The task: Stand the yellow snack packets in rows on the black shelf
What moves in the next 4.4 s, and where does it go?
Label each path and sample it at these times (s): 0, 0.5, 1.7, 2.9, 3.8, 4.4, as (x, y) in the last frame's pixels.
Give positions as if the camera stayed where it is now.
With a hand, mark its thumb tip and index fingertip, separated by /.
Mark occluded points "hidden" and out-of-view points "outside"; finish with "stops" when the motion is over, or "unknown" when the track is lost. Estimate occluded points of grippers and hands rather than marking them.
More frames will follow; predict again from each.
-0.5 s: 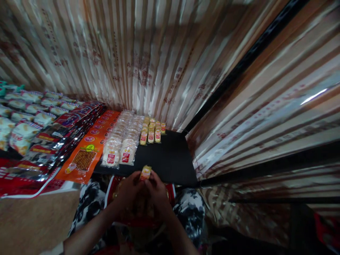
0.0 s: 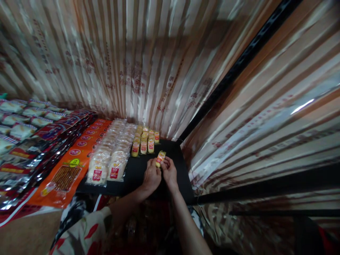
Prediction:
yellow snack packet: (160, 159) (160, 142) (157, 140) stops
left hand: (157, 168)/(158, 159) (164, 151)/(162, 147) (162, 150)/(161, 144) (101, 225)/(106, 217) unknown
right hand: (162, 162)/(164, 157) (163, 145)/(163, 141) (160, 145)/(159, 140) (113, 231)/(110, 230) (114, 227)/(109, 223) (124, 218)/(122, 211)

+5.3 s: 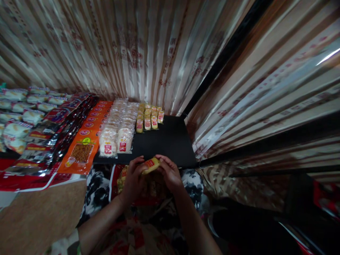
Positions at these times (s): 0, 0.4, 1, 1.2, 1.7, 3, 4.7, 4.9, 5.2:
yellow snack packet: (150, 166) (153, 163) (164, 142) (166, 133) (165, 120) (162, 120) stops
left hand: (143, 172)/(147, 168) (146, 161)/(152, 156) (161, 139)/(163, 137) (164, 133)/(164, 128) (167, 127)/(169, 122) (165, 126)/(164, 120) unknown
right hand: (161, 159)/(157, 157) (157, 160)/(155, 155) (166, 142)/(165, 138) (167, 134)/(168, 132) (167, 122)/(167, 122) (164, 118)/(161, 117) (136, 174)/(135, 169) (139, 174)/(136, 170) (142, 176)/(138, 174)

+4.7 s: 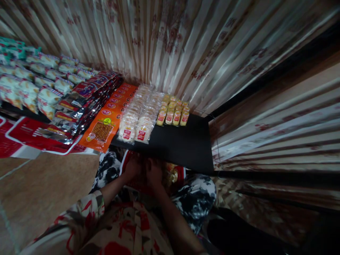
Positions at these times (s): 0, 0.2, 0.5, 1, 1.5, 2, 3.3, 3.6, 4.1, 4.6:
yellow snack packet: hidden hidden hidden (148, 172) (155, 168) (162, 162) (185, 143) (191, 131) (190, 120) (189, 122)
right hand: (148, 164)/(147, 160) (149, 165)/(147, 161) (153, 168)/(148, 165) (157, 173)/(153, 172) (166, 167)/(162, 164) (173, 163)/(167, 158) (182, 149)/(185, 142) (186, 135)/(190, 132) (186, 127)/(188, 123) (185, 129)/(191, 123)

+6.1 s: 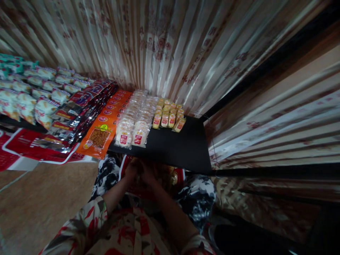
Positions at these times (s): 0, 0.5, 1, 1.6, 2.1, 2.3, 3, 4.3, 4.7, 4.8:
yellow snack packet: hidden hidden (142, 171) (151, 164) (153, 158) (160, 155) (166, 124) stops
right hand: (143, 171)/(138, 161) (142, 172)/(139, 162) (145, 176)/(142, 167) (160, 161)/(157, 159) (157, 166)/(155, 163) (161, 161)/(161, 154) (168, 127)/(170, 123) (149, 172)/(145, 167) (145, 178)/(143, 168) (146, 177)/(144, 168)

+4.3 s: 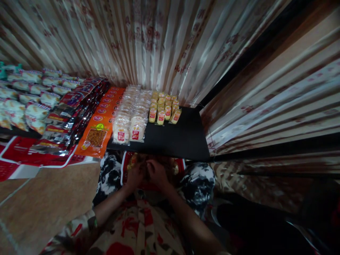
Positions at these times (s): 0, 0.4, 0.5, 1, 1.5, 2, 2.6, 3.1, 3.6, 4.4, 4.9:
yellow snack packet: hidden hidden hidden (141, 167) (143, 167) (144, 165) (143, 160) (152, 153) (168, 134) (170, 116) (170, 118)
left hand: (141, 168)/(145, 165) (142, 171)/(141, 167) (141, 170)/(141, 166) (139, 169)/(142, 161) (137, 177)/(142, 159) (141, 165)/(143, 163) (140, 162)/(142, 161) (150, 161)/(155, 162) (159, 152)/(163, 147) (166, 135)/(172, 123) (167, 135)/(172, 125)
right hand: (149, 165)/(146, 162) (147, 172)/(144, 163) (147, 171)/(144, 162) (148, 168)/(146, 159) (151, 166)/(149, 160) (151, 162)/(150, 167) (155, 159)/(152, 163) (153, 158)/(156, 145) (170, 137)/(173, 131) (174, 119)/(173, 116) (180, 119)/(182, 115)

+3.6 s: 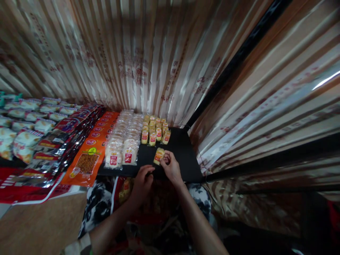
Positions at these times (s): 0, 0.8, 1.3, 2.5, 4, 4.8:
yellow snack packet: (159, 156) (160, 137) (161, 139) (160, 136) (159, 134) (158, 134)
left hand: (151, 175)/(155, 170) (157, 156)/(162, 144) (159, 156)/(162, 146) (163, 150)/(162, 142) (160, 148)/(162, 141) (160, 148)/(163, 139)
right hand: (161, 159)/(163, 152) (164, 140)/(163, 138) (169, 140)/(171, 136) (168, 143)/(165, 137) (167, 129)/(168, 124) (170, 124)/(171, 122)

